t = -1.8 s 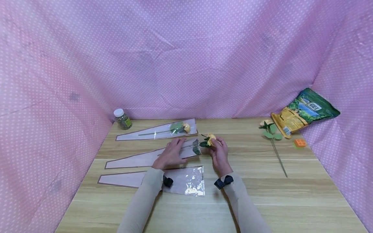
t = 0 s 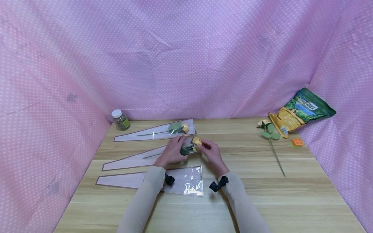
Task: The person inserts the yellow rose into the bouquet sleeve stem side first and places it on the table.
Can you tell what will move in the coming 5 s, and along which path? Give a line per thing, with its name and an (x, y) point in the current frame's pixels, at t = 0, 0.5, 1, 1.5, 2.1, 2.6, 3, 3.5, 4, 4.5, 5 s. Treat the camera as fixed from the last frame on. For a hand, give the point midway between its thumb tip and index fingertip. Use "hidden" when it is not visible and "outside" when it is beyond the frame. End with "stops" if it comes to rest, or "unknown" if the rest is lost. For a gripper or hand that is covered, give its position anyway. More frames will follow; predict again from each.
yellow rose with stem: (186, 149) (185, 150) (185, 149) (184, 150) (184, 150) (183, 149) (182, 149) (177, 149) (173, 148) stops
clear bouquet sleeve: (149, 158) (150, 157) (149, 157) (149, 156) (149, 155) (148, 154) (149, 154) (151, 151) stops
left hand: (186, 147) (187, 147) (187, 147) (186, 147) (186, 147) (185, 147) (183, 147) (177, 148) (175, 147) (173, 147) (175, 157)
right hand: (198, 144) (197, 145) (197, 144) (193, 146) (189, 146) (189, 148) (193, 150) (195, 150) (195, 149) (200, 150) (202, 164)

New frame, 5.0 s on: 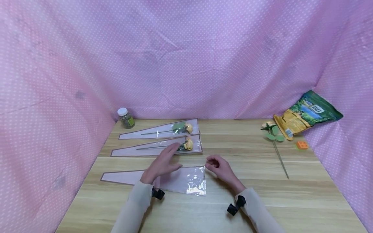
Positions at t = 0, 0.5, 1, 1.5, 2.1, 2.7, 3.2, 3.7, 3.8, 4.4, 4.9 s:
clear bouquet sleeve: (140, 177) (140, 177) (149, 179) (151, 179) (152, 178) (155, 176) (155, 175) stops
left hand: (179, 156) (184, 175) (184, 180) (185, 180) (186, 177) (189, 174) stops
right hand: (205, 164) (204, 177) (201, 183) (202, 181) (203, 173) (204, 165) (208, 160) (209, 159) (210, 159) (201, 159) (198, 159)

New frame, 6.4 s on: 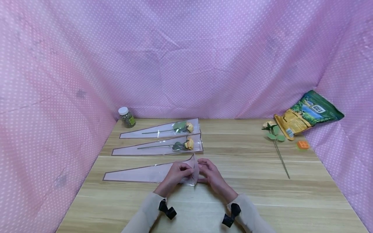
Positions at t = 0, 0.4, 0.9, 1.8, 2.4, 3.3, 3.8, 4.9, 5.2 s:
right hand: (197, 165) (197, 167) (199, 167) (204, 169) (201, 168) (229, 160) (258, 154) (285, 153) (281, 153)

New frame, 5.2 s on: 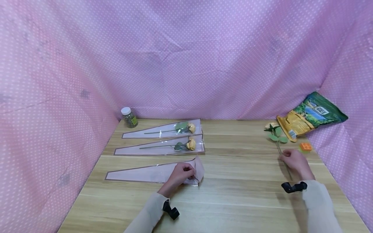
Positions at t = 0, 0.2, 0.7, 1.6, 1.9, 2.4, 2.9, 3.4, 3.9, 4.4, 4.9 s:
yellow rose with stem: (277, 144) (278, 143) (277, 144) (278, 143) (277, 141) (278, 140) (279, 141) (276, 144) (264, 143) (246, 144) (233, 144)
right hand: (284, 155) (283, 155) (282, 156) (278, 155) (276, 152) (276, 150) (273, 150) (268, 151) (255, 149) (236, 150) (222, 151)

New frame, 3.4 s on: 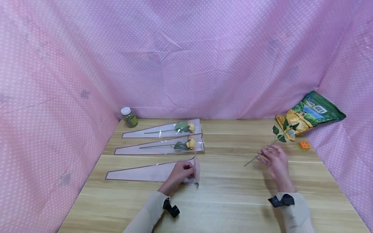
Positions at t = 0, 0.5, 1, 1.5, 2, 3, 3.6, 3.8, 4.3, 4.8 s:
yellow rose with stem: (274, 142) (262, 141) (245, 142) (232, 143) (228, 145) (228, 151) (227, 153) (225, 153) (227, 154) (228, 154)
left hand: (194, 172) (196, 171) (198, 171) (198, 171) (198, 170) (200, 169) (202, 168) stops
right hand: (267, 149) (254, 148) (235, 148) (221, 149) (218, 152) (214, 157) (212, 159) (211, 159) (217, 156) (220, 156)

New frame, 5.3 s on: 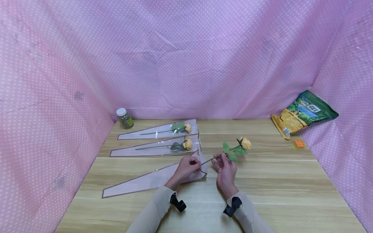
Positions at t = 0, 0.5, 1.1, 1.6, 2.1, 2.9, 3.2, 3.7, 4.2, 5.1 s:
yellow rose with stem: (224, 153) (222, 153) (220, 154) (217, 155) (214, 155) (214, 154) (214, 154) (214, 156) (210, 157) (205, 159)
right hand: (222, 154) (220, 154) (215, 155) (212, 156) (209, 157) (219, 155) (221, 153) (219, 153) (215, 154) (209, 156)

